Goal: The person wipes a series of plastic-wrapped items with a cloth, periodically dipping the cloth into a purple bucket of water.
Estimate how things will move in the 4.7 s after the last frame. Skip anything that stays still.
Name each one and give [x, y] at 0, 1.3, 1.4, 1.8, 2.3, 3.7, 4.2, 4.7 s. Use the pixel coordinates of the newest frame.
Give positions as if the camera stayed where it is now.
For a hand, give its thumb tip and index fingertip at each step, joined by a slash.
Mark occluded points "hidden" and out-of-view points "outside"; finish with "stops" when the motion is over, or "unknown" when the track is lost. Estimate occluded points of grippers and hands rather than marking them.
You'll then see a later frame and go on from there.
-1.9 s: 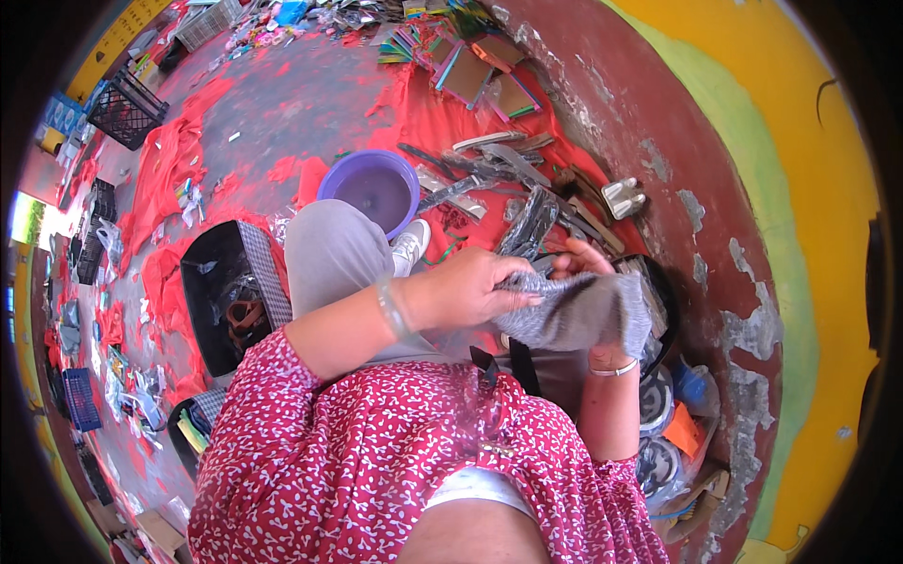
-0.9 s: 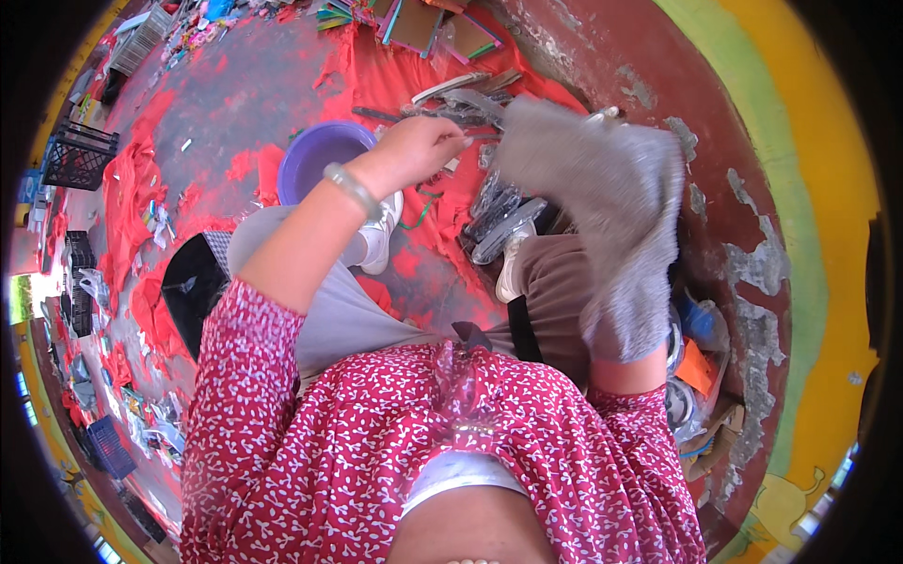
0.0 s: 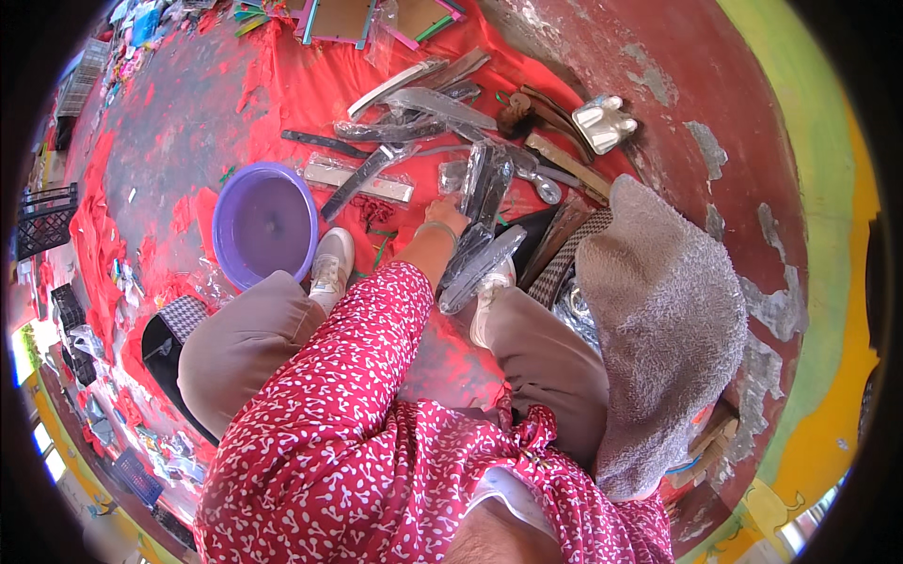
grey cloth: [663, 317] [477, 419] [429, 404] [427, 306] [627, 232] [457, 206] [544, 221] [526, 270]
brown strip in clear plastic wrap: [451, 186] [344, 286] [335, 304] [409, 265] [440, 356] [419, 332] [404, 347] [415, 335]
left hand: [467, 220]/[450, 198] [349, 366]/[397, 267] [358, 368]/[415, 273] [408, 354]/[449, 261] [399, 451]/[441, 370] [393, 331]/[430, 276] [386, 324]/[436, 287] [423, 362]/[455, 313]
right hand: [614, 368]/[621, 350] [404, 270]/[340, 262] [345, 288]/[327, 254] [444, 161]/[430, 178] [703, 144]/[654, 126] [518, 159]/[509, 145] [557, 142]/[520, 156] [599, 156]/[572, 159]

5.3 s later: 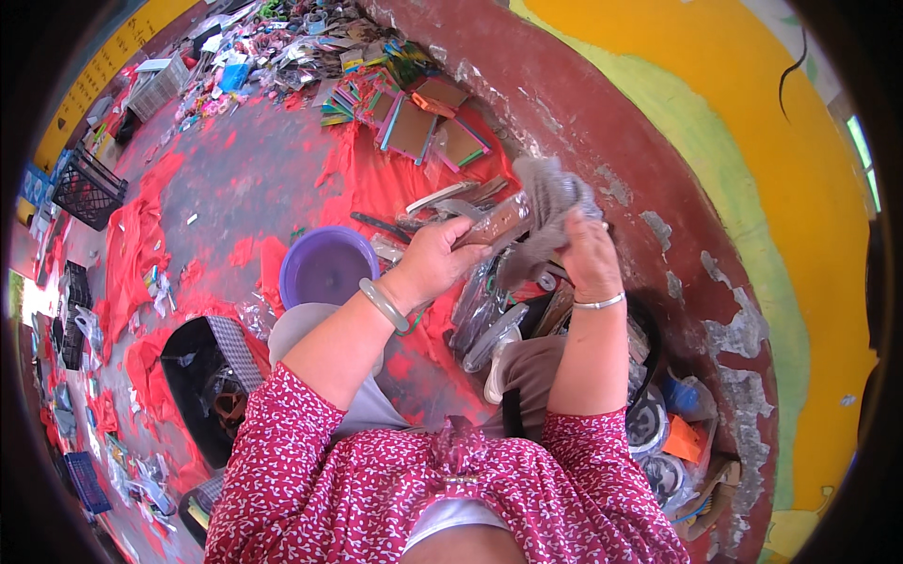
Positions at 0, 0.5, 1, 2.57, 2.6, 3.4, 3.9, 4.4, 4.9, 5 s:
grey cloth: [550, 209] [558, 220] [561, 230] [544, 216] [541, 214] [512, 220] [477, 229] [457, 251] [469, 276] [472, 279]
brown strip in clear plastic wrap: [490, 233] [489, 258] [450, 234] [475, 238] [479, 241] [486, 221] [459, 243] [424, 227] [383, 224] [377, 219]
left hand: [484, 253]/[481, 245] [490, 275]/[484, 262] [457, 236]/[456, 234] [481, 247]/[487, 247] [485, 250]/[491, 249] [483, 244]/[472, 234] [458, 188]/[479, 193] [388, 156]/[418, 163] [309, 146]/[334, 143] [300, 147]/[322, 144]
right hand: [574, 204]/[552, 187] [516, 199]/[536, 214] [624, 191]/[597, 182] [552, 200]/[544, 175] [542, 196]/[541, 173] [508, 181]/[493, 188] [452, 228]/[445, 217] [430, 261]/[428, 257] [439, 289]/[432, 276] [444, 292]/[437, 278]

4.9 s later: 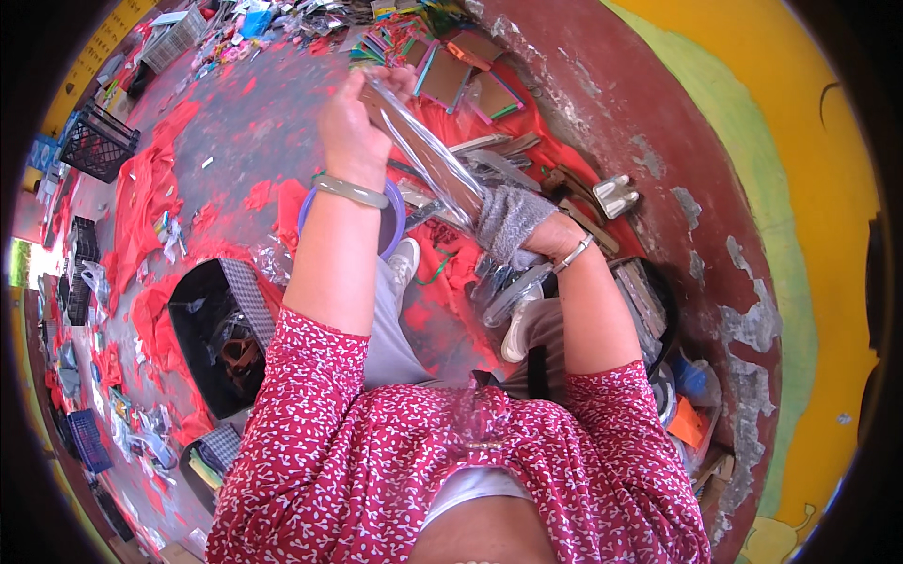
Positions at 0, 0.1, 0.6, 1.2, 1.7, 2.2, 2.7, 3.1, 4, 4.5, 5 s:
grey cloth: [512, 221] [514, 226] [533, 214] [521, 225] [534, 198] [502, 193] [519, 179] [529, 179] [552, 189] [557, 162] [578, 176]
brown strip in clear plastic wrap: [427, 158] [420, 153] [419, 139] [452, 83] [399, 96] [416, 91] [412, 88] [478, 94] [486, 108] [495, 126] [537, 178]
left hand: [351, 73]/[379, 71] [340, 73]/[366, 71] [303, 72]/[346, 66] [445, 85]/[485, 92] [391, 75]/[408, 84] [450, 92]/[451, 92] [445, 96]/[448, 93] [500, 134]/[508, 125] [497, 127]/[502, 117] [503, 147]/[508, 123] [540, 199]/[548, 181]
right hand: [480, 232]/[472, 218] [484, 236]/[477, 221] [500, 206]/[509, 206] [521, 171]/[501, 192] [506, 176]/[499, 167] [480, 177]/[486, 176] [521, 152]/[504, 141] [499, 161]/[494, 150] [525, 167]/[532, 167] [541, 132]/[528, 130] [553, 155]/[558, 154]

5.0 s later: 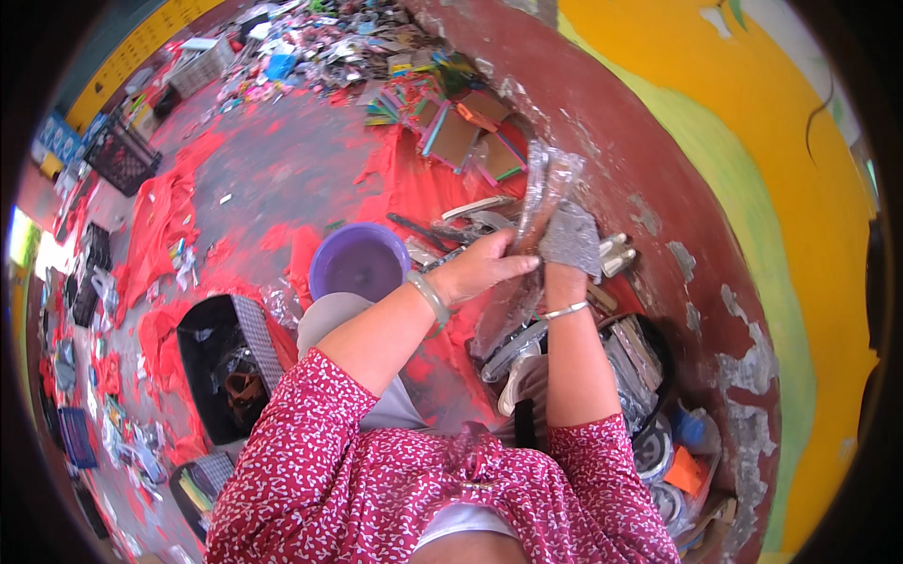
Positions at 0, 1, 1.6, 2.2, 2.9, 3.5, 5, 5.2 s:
grey cloth: [570, 238] [585, 225] [602, 241] [615, 233] [604, 239] [616, 242] [579, 234] [569, 238]
brown strip in clear plastic wrap: [529, 243] [513, 234] [533, 253] [517, 244] [516, 266] [483, 198] [509, 203] [472, 179]
left hand: [531, 262]/[540, 244] [520, 228]/[528, 221] [538, 272]/[525, 262] [506, 256]/[501, 256] [514, 284]/[509, 280] [485, 207]/[495, 210] [507, 222]/[514, 210] [485, 191]/[489, 177]
right hand: [547, 220]/[552, 218] [590, 200]/[577, 190] [602, 205]/[586, 207] [605, 205]/[600, 201] [585, 219]/[584, 214] [594, 256]/[600, 239] [560, 220]/[566, 207] [552, 232]/[557, 225]

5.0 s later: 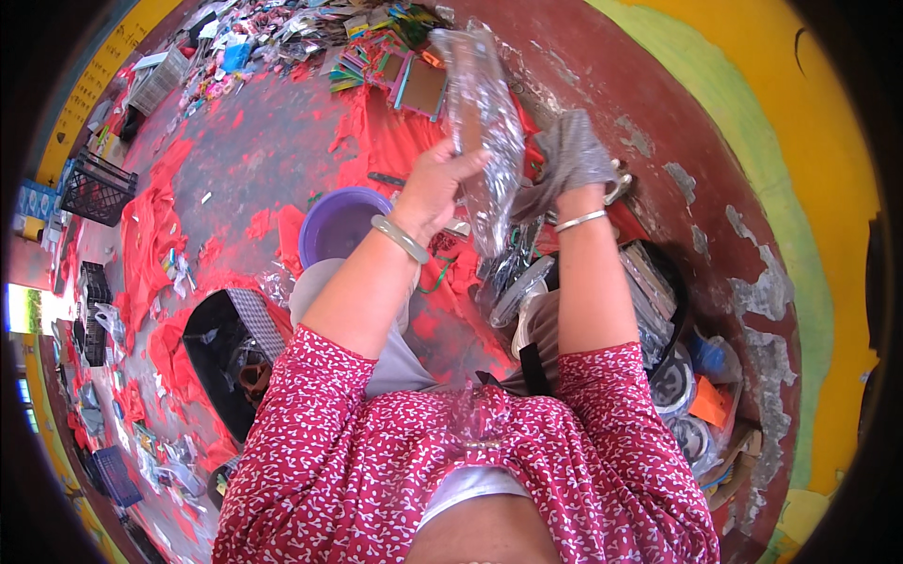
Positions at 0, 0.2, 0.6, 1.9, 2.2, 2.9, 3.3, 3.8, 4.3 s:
grey cloth: [567, 161] [556, 165] [520, 179] [533, 175] [547, 173] [519, 184] [554, 173] [533, 181] [550, 181]
brown strip in clear plastic wrap: [483, 134] [438, 116] [429, 108] [408, 113] [411, 113] [387, 112] [397, 108] [422, 104] [405, 106]
left hand: [484, 155]/[491, 141] [453, 125]/[457, 110] [449, 118]/[445, 99] [466, 129]/[466, 118] [471, 129]/[471, 113] [460, 134]/[455, 118] [445, 123]/[440, 102] [478, 143]/[479, 127] [450, 128]/[448, 106]
right hand: [545, 148]/[549, 134] [537, 160]/[542, 153] [476, 163]/[493, 153] [492, 187]/[499, 131] [518, 158]/[515, 136] [490, 164]/[486, 153] [530, 176]/[518, 153] [496, 183]/[508, 164] [528, 163]/[540, 152]

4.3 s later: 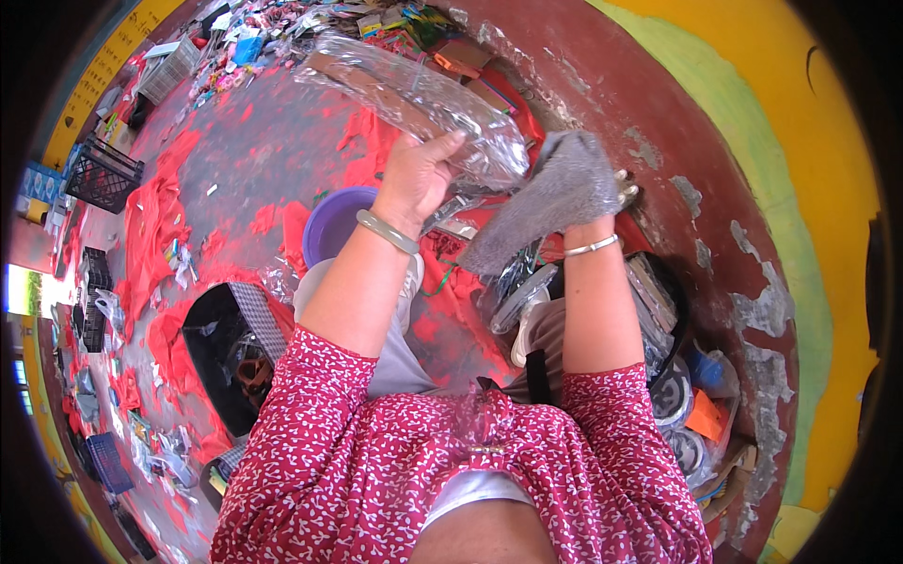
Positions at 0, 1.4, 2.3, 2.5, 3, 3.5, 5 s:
grey cloth: [557, 190] [562, 186] [538, 203] [540, 210] [537, 190] [546, 214] [539, 199]
brown strip in clear plastic wrap: [416, 110] [401, 108] [415, 111] [412, 107] [430, 106] [439, 98] [433, 115]
left hand: [460, 134]/[459, 112] [455, 127]/[448, 98] [472, 137]/[469, 116] [468, 133]/[463, 110] [490, 153]/[490, 130] [456, 133]/[492, 106] [452, 115]/[464, 107]
right hand: [537, 172]/[548, 161] [530, 161]/[530, 152] [515, 184]/[514, 155] [510, 181]/[504, 159] [502, 166]/[512, 159] [500, 176]/[492, 161] [506, 173]/[514, 158]

